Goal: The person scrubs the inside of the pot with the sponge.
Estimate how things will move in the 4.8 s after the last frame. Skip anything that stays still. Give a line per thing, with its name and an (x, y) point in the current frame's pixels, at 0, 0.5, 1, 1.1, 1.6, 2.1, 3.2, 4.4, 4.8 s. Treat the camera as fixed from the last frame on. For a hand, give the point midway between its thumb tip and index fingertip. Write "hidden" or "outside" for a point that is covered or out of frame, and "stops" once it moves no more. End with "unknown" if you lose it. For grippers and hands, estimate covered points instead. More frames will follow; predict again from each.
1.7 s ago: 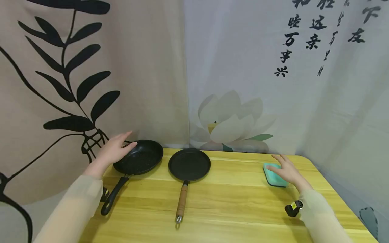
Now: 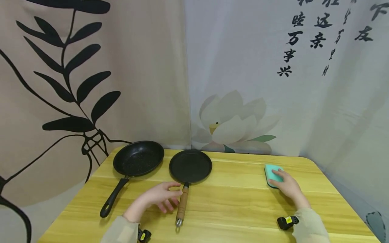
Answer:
flat black pan with wooden handle: (190, 170) (190, 170) (190, 170) (190, 170) (191, 170) (195, 171) (206, 171) stops
turquoise sponge: (274, 175) (274, 175) (274, 175) (274, 176) (274, 176) (274, 177) (275, 175) (252, 167) (241, 168)
left hand: (178, 188) (180, 193) (182, 194) (182, 194) (184, 195) (188, 196) (201, 196) stops
right hand: (267, 175) (267, 175) (266, 175) (267, 175) (267, 175) (266, 176) (267, 175) (246, 167) (235, 169)

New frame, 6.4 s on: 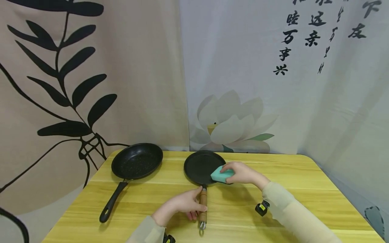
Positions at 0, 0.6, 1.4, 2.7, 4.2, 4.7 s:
turquoise sponge: (222, 175) (219, 176) (215, 177) (205, 177) (196, 170) (194, 165)
right hand: (219, 176) (216, 178) (212, 179) (201, 179) (190, 173) (187, 169)

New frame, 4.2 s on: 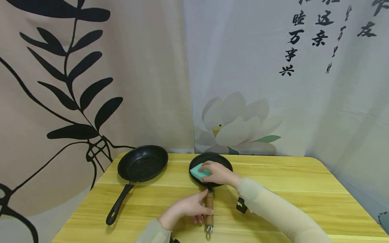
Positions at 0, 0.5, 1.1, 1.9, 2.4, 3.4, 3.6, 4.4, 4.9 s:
turquoise sponge: (201, 172) (199, 167) (200, 164) (204, 161) (210, 159) (220, 164) (221, 165) (227, 171) (229, 174)
right hand: (196, 175) (193, 171) (193, 169) (197, 165) (204, 162) (214, 165) (215, 166) (222, 172) (224, 175)

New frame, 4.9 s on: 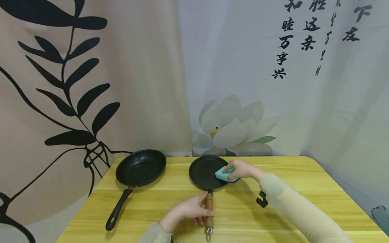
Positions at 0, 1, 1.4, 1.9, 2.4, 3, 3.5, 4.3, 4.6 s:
turquoise sponge: (227, 175) (228, 178) (228, 179) (227, 179) (223, 180) (216, 181) (212, 180) (207, 178) (205, 178)
right hand: (222, 176) (224, 180) (224, 180) (222, 181) (219, 182) (213, 184) (208, 183) (203, 182) (201, 182)

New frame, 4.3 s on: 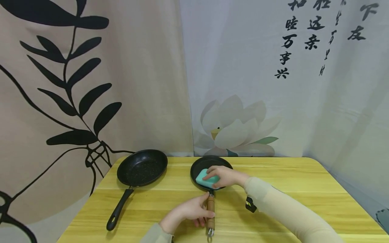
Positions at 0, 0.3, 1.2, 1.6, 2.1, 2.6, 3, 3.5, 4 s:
turquoise sponge: (208, 179) (207, 178) (204, 176) (202, 173) (202, 171) (202, 169) (205, 167) (208, 165) (213, 165)
right hand: (204, 183) (203, 182) (200, 181) (198, 178) (198, 175) (198, 173) (200, 170) (203, 168) (208, 168)

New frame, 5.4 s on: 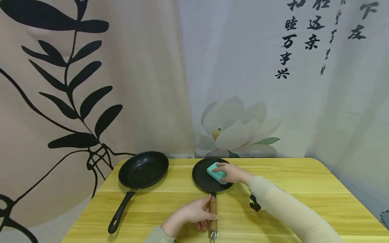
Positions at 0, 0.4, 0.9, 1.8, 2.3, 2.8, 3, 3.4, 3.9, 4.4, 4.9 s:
turquoise sponge: (217, 172) (217, 175) (215, 177) (209, 179) (206, 178) (205, 177) (204, 176) (204, 175) (204, 173) (204, 172) (204, 170)
right hand: (212, 176) (211, 178) (210, 181) (206, 184) (203, 183) (201, 181) (201, 180) (201, 178) (200, 176) (200, 175) (200, 173)

